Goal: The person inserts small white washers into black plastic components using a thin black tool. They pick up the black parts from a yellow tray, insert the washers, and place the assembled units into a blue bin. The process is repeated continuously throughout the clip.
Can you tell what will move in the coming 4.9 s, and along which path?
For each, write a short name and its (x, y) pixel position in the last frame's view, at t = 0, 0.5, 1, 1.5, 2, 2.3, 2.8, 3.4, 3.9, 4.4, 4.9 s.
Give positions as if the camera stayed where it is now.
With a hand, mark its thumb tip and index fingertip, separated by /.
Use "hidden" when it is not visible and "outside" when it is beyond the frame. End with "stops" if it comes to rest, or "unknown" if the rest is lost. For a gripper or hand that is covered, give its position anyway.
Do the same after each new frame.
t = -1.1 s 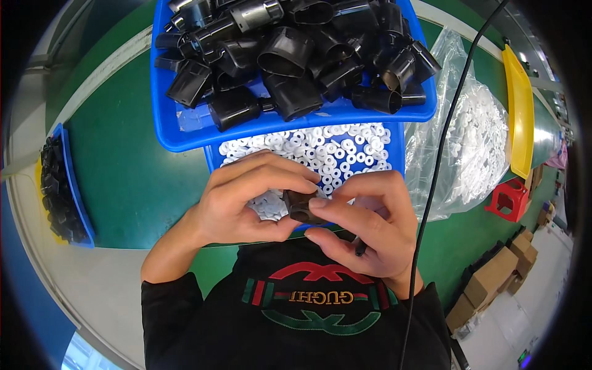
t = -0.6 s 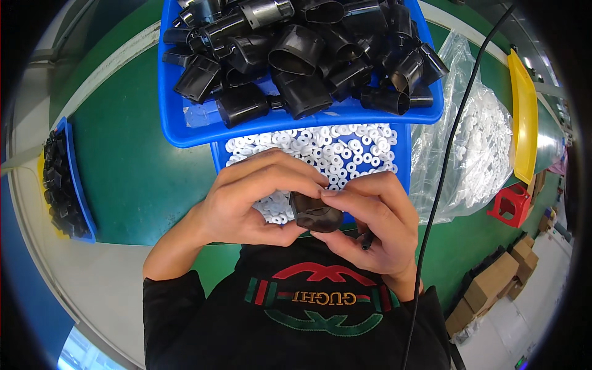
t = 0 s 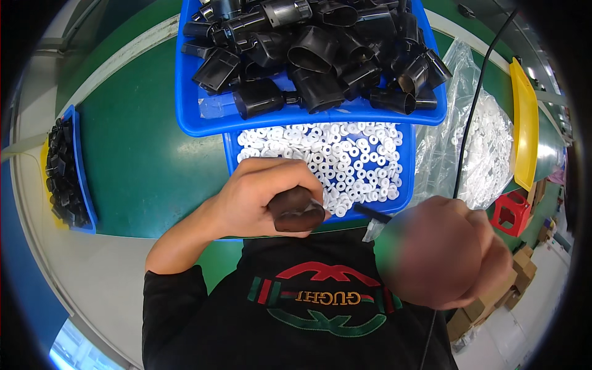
black plastic component: (296, 210) (295, 207) (301, 209) (300, 213) (248, 206) (233, 194) (116, 90) outside outside outside outside
black plastic component: hidden hidden hidden hidden hidden outside outside outside outside outside (287, 191)
thin black tool: (375, 215) (335, 219) (316, 206) (373, 192) (408, 181) (410, 180) (393, 180) (391, 177) (390, 181) (397, 181) (388, 181)
left hand: (311, 217)/(313, 199) (308, 214)/(310, 190) (315, 221)/(315, 189) (319, 219)/(308, 194) (275, 200)/(274, 183) (254, 170)/(251, 156) (118, 95)/(120, 80) outside outside outside (297, 210)/(290, 163)
right hand: (413, 281)/(429, 280) (370, 310)/(420, 304) (350, 294)/(363, 282) (333, 256)/(353, 262) (404, 198)/(399, 200) (343, 183)/(338, 175) (320, 178)/(325, 173) (322, 179)/(330, 180) (323, 184)/(328, 181) (329, 186)/(335, 187) (364, 180)/(375, 170)

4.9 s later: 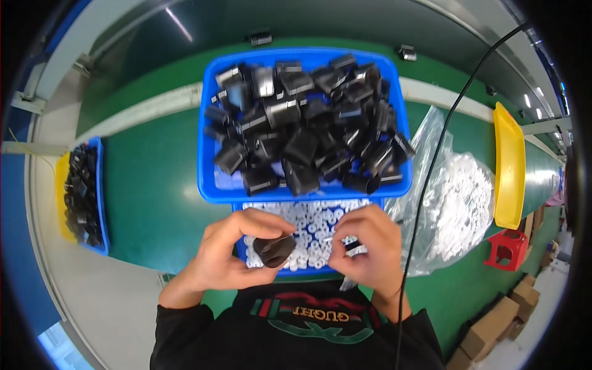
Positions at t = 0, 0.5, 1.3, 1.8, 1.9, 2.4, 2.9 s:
black plastic component: (275, 250) (300, 252) (303, 238) (309, 246) (307, 245) (290, 263) (277, 248)
thin black tool: (353, 245) (347, 277) (326, 261) (334, 268) (333, 267) (327, 276) (344, 264)
small white washer: (328, 239) (316, 236) (295, 230) (308, 242) (308, 242) hidden hidden
left hand: (281, 264)/(276, 232) (303, 269)/(294, 235) (296, 246)/(278, 221) (258, 229)/(265, 223) (258, 231)/(268, 226) (302, 270)/(303, 228) (282, 249)/(286, 228)
right hand: (336, 243)/(342, 238) (312, 262)/(312, 250) (294, 249)/(302, 215) (308, 255)/(309, 228) (308, 255)/(308, 226) (296, 273)/(289, 240) (388, 310)/(390, 310)

